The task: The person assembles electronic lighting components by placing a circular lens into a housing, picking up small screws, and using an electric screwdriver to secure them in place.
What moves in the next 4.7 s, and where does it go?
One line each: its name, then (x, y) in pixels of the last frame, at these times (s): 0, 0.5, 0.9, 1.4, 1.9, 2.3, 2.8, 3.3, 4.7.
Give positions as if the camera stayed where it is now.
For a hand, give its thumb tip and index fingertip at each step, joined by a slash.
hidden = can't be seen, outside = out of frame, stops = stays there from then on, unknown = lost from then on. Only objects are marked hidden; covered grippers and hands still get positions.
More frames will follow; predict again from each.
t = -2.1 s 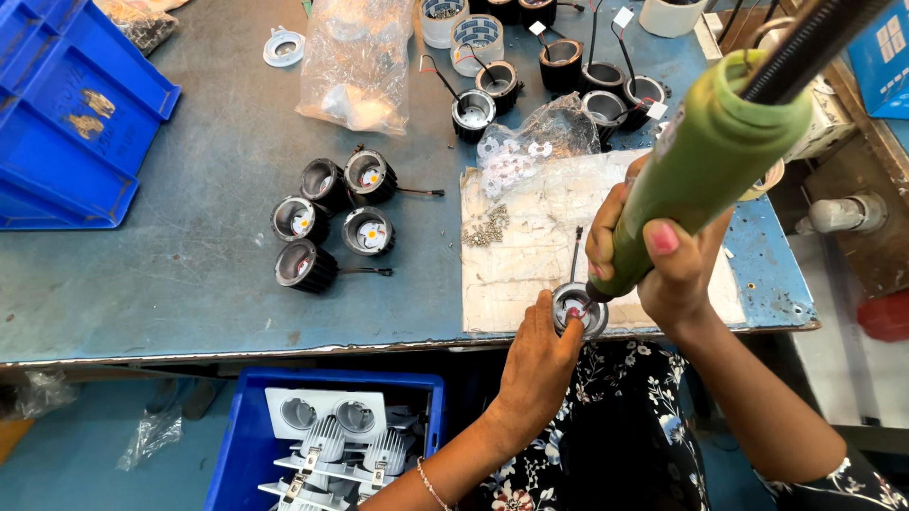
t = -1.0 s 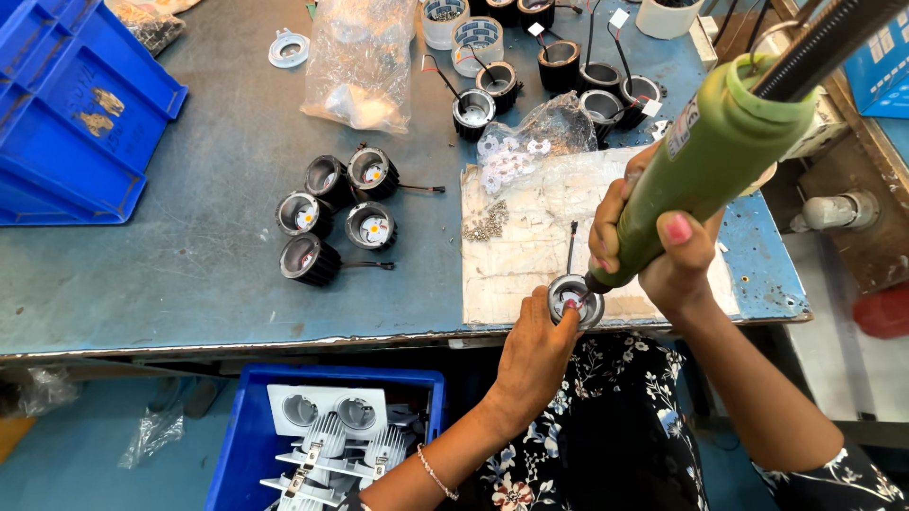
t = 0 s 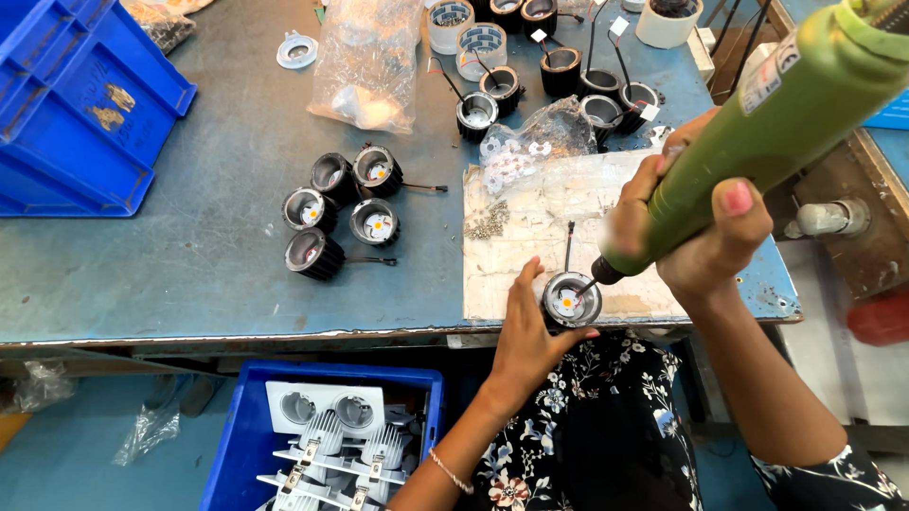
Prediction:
green electric screwdriver: (746, 142) (716, 171) (706, 168) (690, 188) (645, 197) (748, 149) (709, 175) (696, 186) (865, 114)
left hand: (597, 333)/(538, 260) (587, 331)/(569, 271) (585, 331)/(569, 271) (586, 331)/(567, 270) (589, 325)/(568, 275) stops
right hand: (728, 184)/(674, 170) (689, 236)/(643, 203) (675, 243)/(637, 206) (654, 253)/(629, 206) (610, 255)/(589, 206) (718, 204)/(673, 180) (675, 233)/(651, 194) (667, 242)/(648, 199) outside/(869, 69)

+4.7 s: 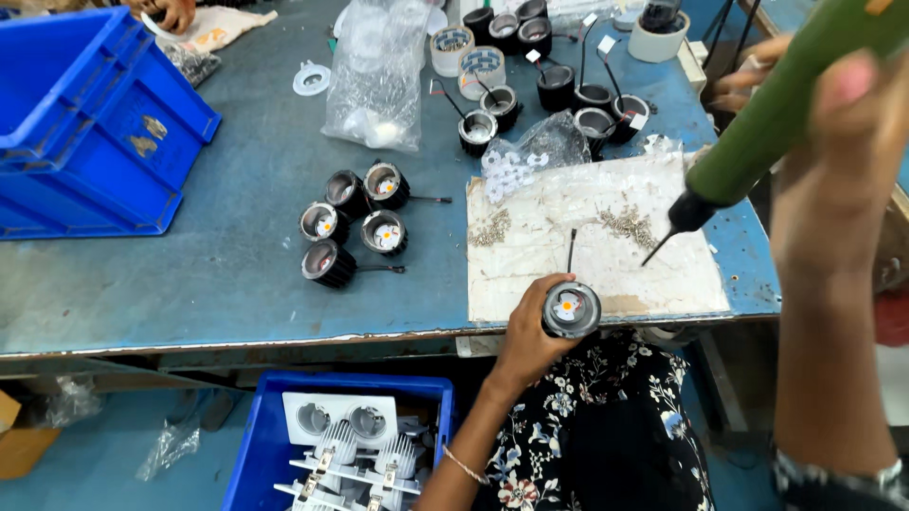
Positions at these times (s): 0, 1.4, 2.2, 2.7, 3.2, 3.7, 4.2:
green electric screwdriver: (778, 111) hidden (833, 62) stops
black finned LED housing with wire: (570, 309) (587, 333) (563, 327) (568, 292) (564, 292) stops
left hand: (588, 334)/(569, 277) (576, 330)/(570, 305) (557, 334)/(551, 293) (587, 312)/(562, 259) (585, 313)/(542, 250) (575, 315)/(557, 262) (569, 310)/(570, 273)
right hand: (829, 110)/(803, 77) (595, 333)/(588, 303) (584, 337)/(575, 294) (578, 334)/(574, 285) (563, 269)/(562, 264) (588, 302)/(582, 286) (581, 318)/(580, 302)

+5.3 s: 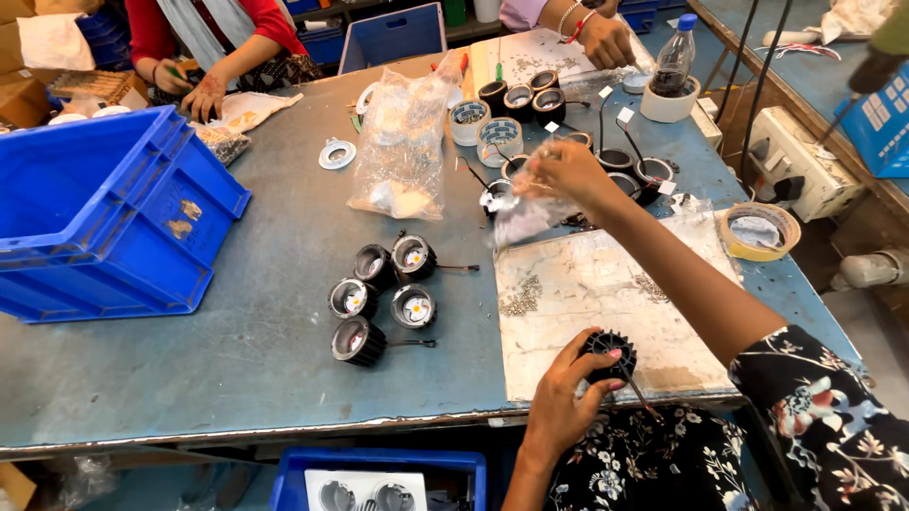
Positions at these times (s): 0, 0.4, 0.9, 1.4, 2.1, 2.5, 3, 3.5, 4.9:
small clear bag of white plastic holders: (531, 209) (507, 219) (513, 228) stops
left hand: (620, 385)/(614, 358) (621, 385)/(617, 356) (622, 383)/(618, 354) (613, 385)/(614, 359) (618, 384)/(619, 361) (605, 347)/(608, 341) (608, 354)/(610, 343) stops
right hand: (535, 162)/(532, 169) (565, 177)/(565, 197) (566, 228)/(558, 220) (603, 233)/(602, 230) (630, 357)/(614, 341) (625, 355)/(615, 342) (622, 355)/(619, 348) (666, 267)/(664, 261) (709, 174)/(711, 168)

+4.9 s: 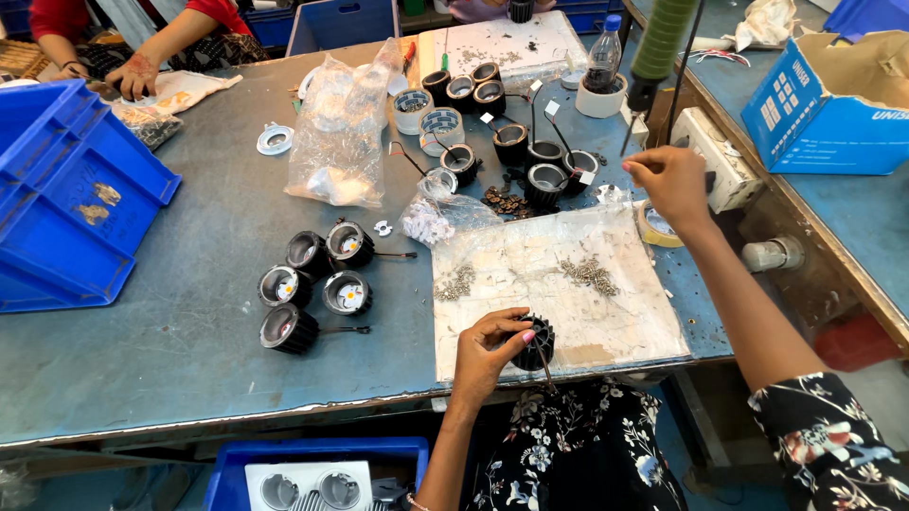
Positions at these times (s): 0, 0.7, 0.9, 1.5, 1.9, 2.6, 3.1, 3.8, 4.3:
green electric screwdriver: (660, 40) (670, 74) (722, 89) (821, 148) (797, 112) (737, 89) (696, 79) (723, 87) (713, 100)
right hand: (625, 167)/(628, 161) (608, 227)/(604, 222) (640, 260)/(642, 252) (726, 290)/(735, 281) (692, 273)/(709, 268) (653, 253)/(651, 247) (635, 226)/(636, 221) (729, 50)/(720, 59) (738, 72)/(698, 95)

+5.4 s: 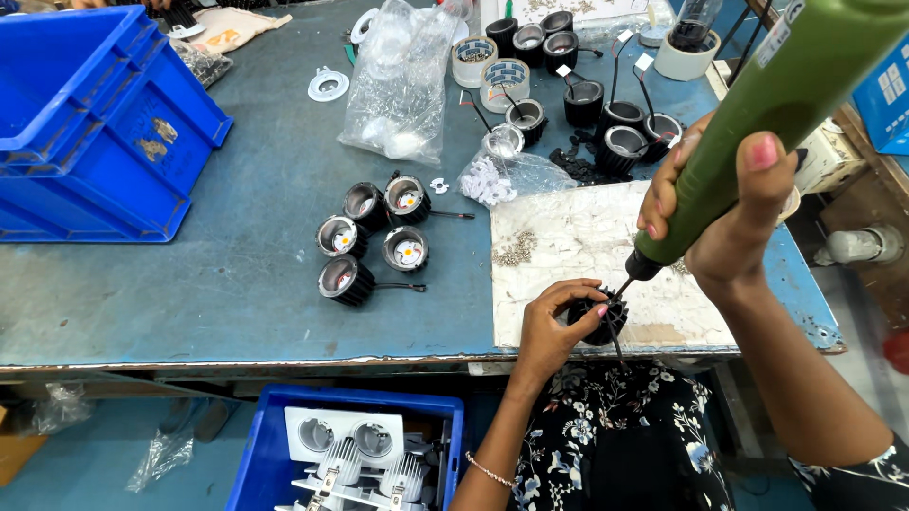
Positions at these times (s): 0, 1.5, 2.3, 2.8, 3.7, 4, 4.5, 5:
green electric screwdriver: (746, 121) (731, 116) (905, 108) outside outside outside outside outside
black finned LED housing with wire: (596, 317) (602, 316) (612, 316) (620, 314) stops
left hand: (602, 310)/(602, 299) (613, 340)/(604, 306) (621, 337)/(620, 302) (646, 267)/(645, 259) (634, 252)/(630, 247) (637, 244)/(632, 241) (589, 227)/(582, 226) (606, 347)/(591, 311)
right hand: (766, 144)/(686, 166) (724, 145)/(660, 168) outside/(814, 141) outside outside/(879, 176) outside/(879, 176) outside/(896, 161) outside/(782, 203)

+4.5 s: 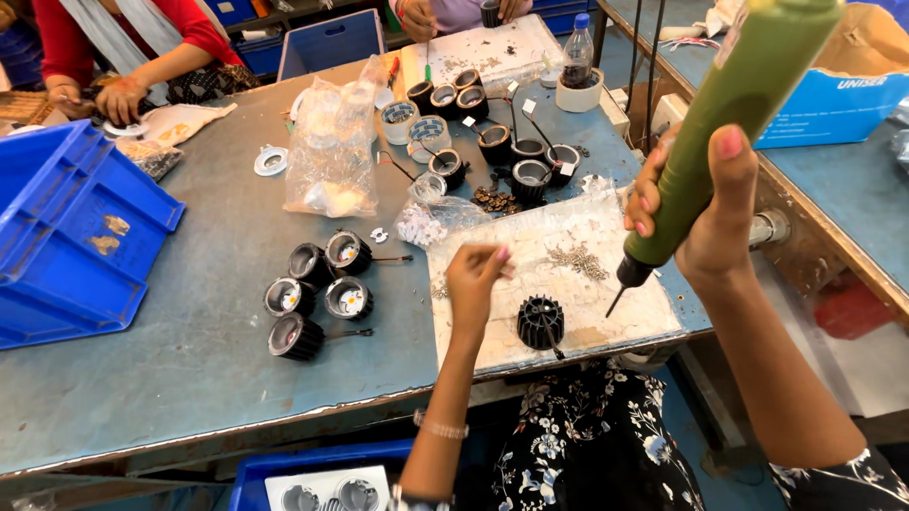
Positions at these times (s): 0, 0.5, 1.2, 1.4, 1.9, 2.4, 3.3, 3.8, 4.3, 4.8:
green electric screwdriver: (717, 125) (618, 166) (620, 172) (620, 172) (612, 143) (589, 144) (576, 143) (559, 150) (557, 152) (587, 150)
left hand: (504, 250)/(499, 250) (525, 352)/(507, 321) (531, 350)/(515, 322) (532, 344)/(516, 321) (532, 328)/(519, 287) (552, 338)/(535, 306) (560, 341)/(528, 292) (560, 344)/(536, 294) stops
right hand: (746, 137)/(664, 165) (646, 198)/(570, 209) (636, 214)/(571, 217) (643, 215)/(573, 216) (628, 166)/(580, 175) (596, 157)/(562, 181) (582, 154)/(551, 180) (555, 167)/(532, 188) (554, 172)/(528, 189) (593, 167)/(559, 182)

